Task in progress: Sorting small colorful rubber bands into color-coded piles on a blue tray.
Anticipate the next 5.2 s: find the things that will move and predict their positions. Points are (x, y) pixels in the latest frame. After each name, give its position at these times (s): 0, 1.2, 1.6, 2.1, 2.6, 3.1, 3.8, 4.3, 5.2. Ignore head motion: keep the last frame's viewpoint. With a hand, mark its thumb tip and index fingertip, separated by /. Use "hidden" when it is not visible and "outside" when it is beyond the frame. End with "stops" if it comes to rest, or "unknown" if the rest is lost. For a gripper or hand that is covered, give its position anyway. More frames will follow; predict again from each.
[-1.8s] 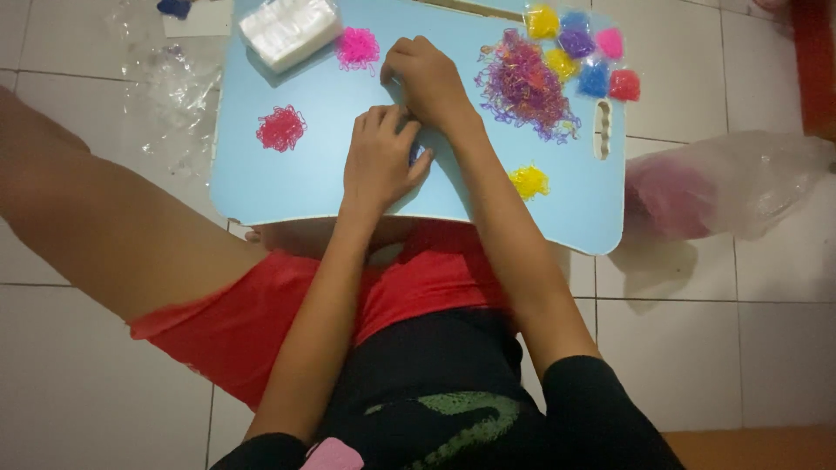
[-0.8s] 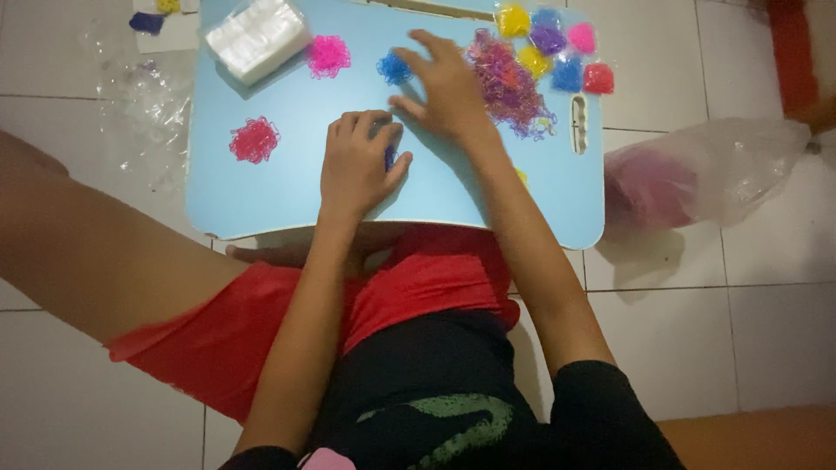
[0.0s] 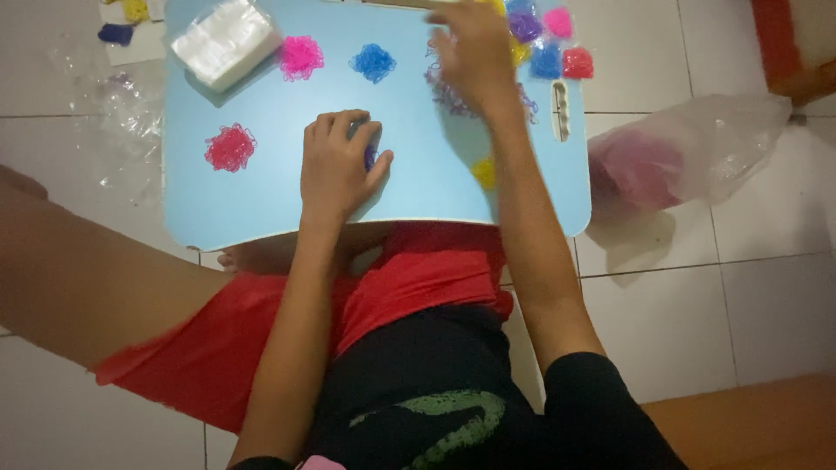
small blue rubber band: hidden hidden hidden (501, 73) (472, 83) (463, 87) (383, 66) hidden hidden
left hand: (385, 154)/(375, 132) (386, 155)/(376, 131) (385, 154)/(375, 130) (403, 143)/(394, 121) (466, 94)/(463, 78) (463, 98)/(465, 96) (375, 71)/(377, 72) (360, 66)/(370, 57) (446, 145)/(449, 129)
right hand: (434, 30)/(429, 20) (512, 92)/(513, 80) (498, 77)/(499, 67) (502, 72)/(505, 65) (478, 86)/(479, 76) (465, 98)/(466, 85) (485, 83)/(486, 77) (474, 100)/(469, 91) (469, 95)/(468, 88)

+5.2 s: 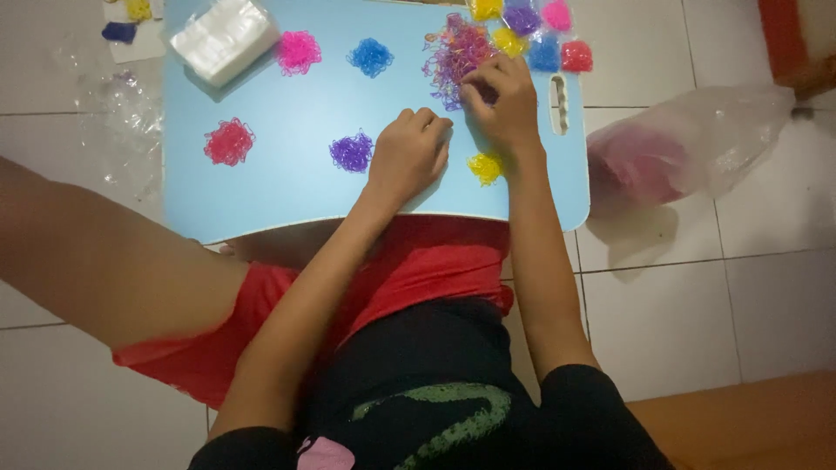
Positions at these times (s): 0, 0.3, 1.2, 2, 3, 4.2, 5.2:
small yellow rubber band: (464, 84) (478, 110) hidden hidden hidden hidden hidden
left hand: (441, 140)/(445, 123) (441, 139)/(447, 121) (441, 140)/(447, 132) (440, 141)/(445, 132) (445, 141)/(450, 127) (362, 134)/(361, 129) (384, 157)/(376, 108)
right hand: (465, 88)/(464, 82) (487, 118)/(482, 103) (464, 166)/(472, 149) (525, 127)/(525, 112) (515, 120)/(511, 123) (493, 130)/(495, 124) (497, 130)/(499, 126)

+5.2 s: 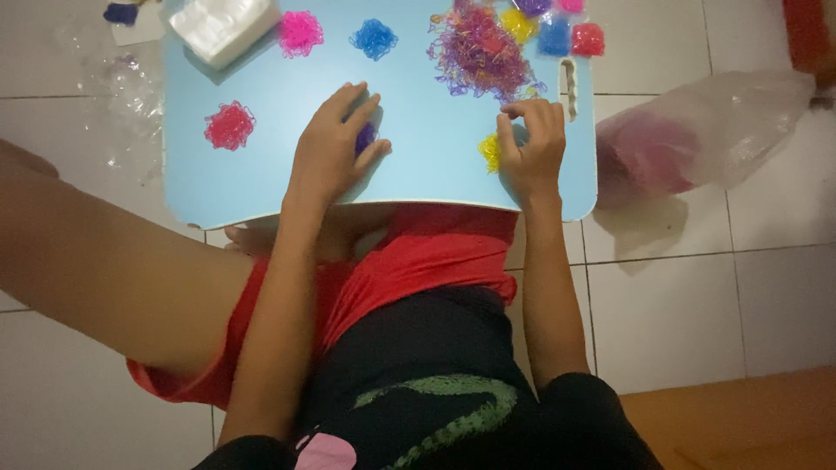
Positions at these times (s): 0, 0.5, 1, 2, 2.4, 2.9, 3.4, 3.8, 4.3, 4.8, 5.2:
small red rubber band: hidden hidden hidden hidden (496, 79) (398, 123) (371, 114) (354, 107) (213, 117) hidden hidden
left hand: (385, 146)/(377, 95) (404, 148)/(382, 93) (409, 148)/(376, 82) (414, 144)/(379, 87) (410, 146)/(382, 90) (399, 124)/(396, 116) (365, 117)/(368, 110) (346, 114)/(350, 105) (195, 123)/(205, 115) (201, 110)/(211, 104) (236, 122)/(237, 115)
right hand: (502, 118)/(504, 114) (524, 115)/(521, 106) (522, 113)/(522, 103) (531, 89)/(527, 82) (496, 85)/(501, 72) (402, 124)/(411, 111) (402, 128)/(409, 110) (397, 133)/(401, 116) (393, 136)/(396, 120) stops

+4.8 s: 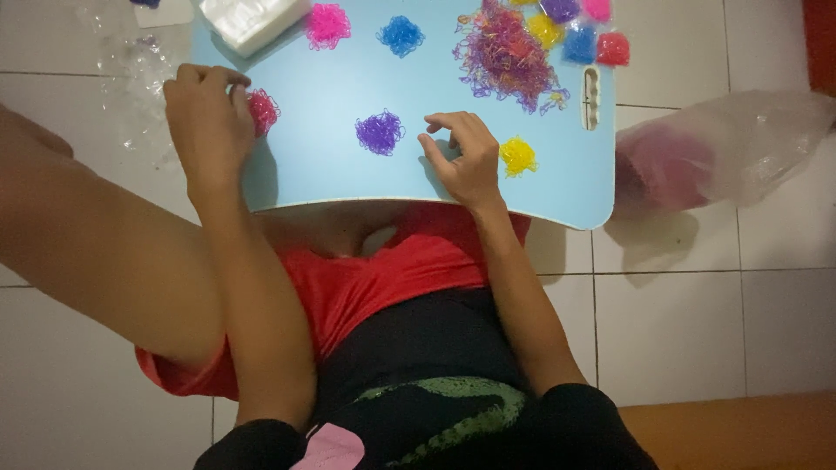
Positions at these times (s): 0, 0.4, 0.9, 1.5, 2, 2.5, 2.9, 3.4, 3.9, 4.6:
small pink rubber band: hidden hidden hidden hidden hidden hidden hidden (511, 56) (463, 82) (324, 28)
left hand: (235, 94)/(245, 89) (266, 108)/(268, 102) (409, 111)/(391, 63) (423, 128)/(399, 79) (423, 128)/(398, 82) (423, 129)/(399, 84) (422, 127)/(399, 84) (423, 124)/(398, 80) (454, 77)/(457, 75) (321, 31)/(317, 14)
right hand: (421, 134)/(426, 120) (421, 136)/(425, 122) (423, 133)/(425, 119) (545, 59)/(542, 51) (520, 60)/(528, 51) (515, 54)/(517, 51) (513, 51)/(516, 45) (510, 58)/(515, 57) (468, 85)/(469, 82) (522, 56)/(527, 57)

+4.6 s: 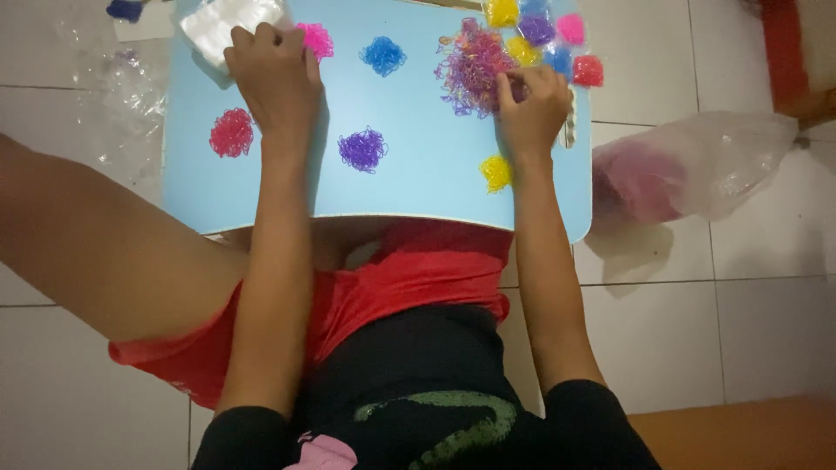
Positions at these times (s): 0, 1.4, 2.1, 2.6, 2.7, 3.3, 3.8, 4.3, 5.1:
small blue rubber band: hidden hidden (470, 78) (451, 99) (450, 98) (370, 48) hidden hidden hidden
left hand: (305, 49)/(300, 33) (453, 137)/(448, 99) (453, 139)/(451, 96) (444, 100)/(446, 93) (446, 100)/(445, 96) (362, 50)/(360, 49) (397, 63)/(377, 5) (402, 74)/(399, 12) (394, 162)/(390, 132)
right hand: (500, 75)/(505, 76) (470, 84)/(473, 80) (472, 84)/(474, 80) (454, 100)/(455, 97) (453, 98)/(456, 97) (464, 84)/(464, 85) (465, 86)/(468, 82) (488, 76)/(485, 74) (483, 98)/(487, 95)

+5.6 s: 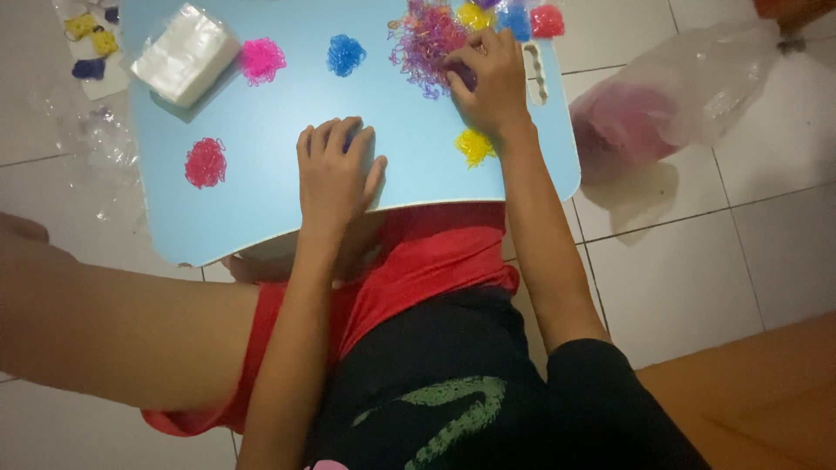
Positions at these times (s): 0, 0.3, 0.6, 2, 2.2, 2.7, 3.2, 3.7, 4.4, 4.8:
small yellow rubber band: hidden hidden hidden hidden (456, 53) (432, 96) (474, 120) hidden hidden hidden
left hand: (379, 158)/(368, 132) (379, 158)/(368, 132) (380, 159)/(368, 131) (428, 92)/(425, 84) (427, 94)/(424, 85) (429, 98)/(427, 91) (429, 98)/(428, 92) (429, 103)/(427, 97) (417, 117)/(416, 103) (378, 167)/(345, 116)
right hand: (448, 70)/(448, 63) (453, 67)/(454, 66) (454, 61)/(455, 61) (442, 72)/(444, 72) (459, 60)/(453, 49) (431, 105)/(432, 95) (477, 122)/(477, 112) (444, 177)/(453, 128) (464, 133)/(468, 135) (464, 127)/(465, 124)

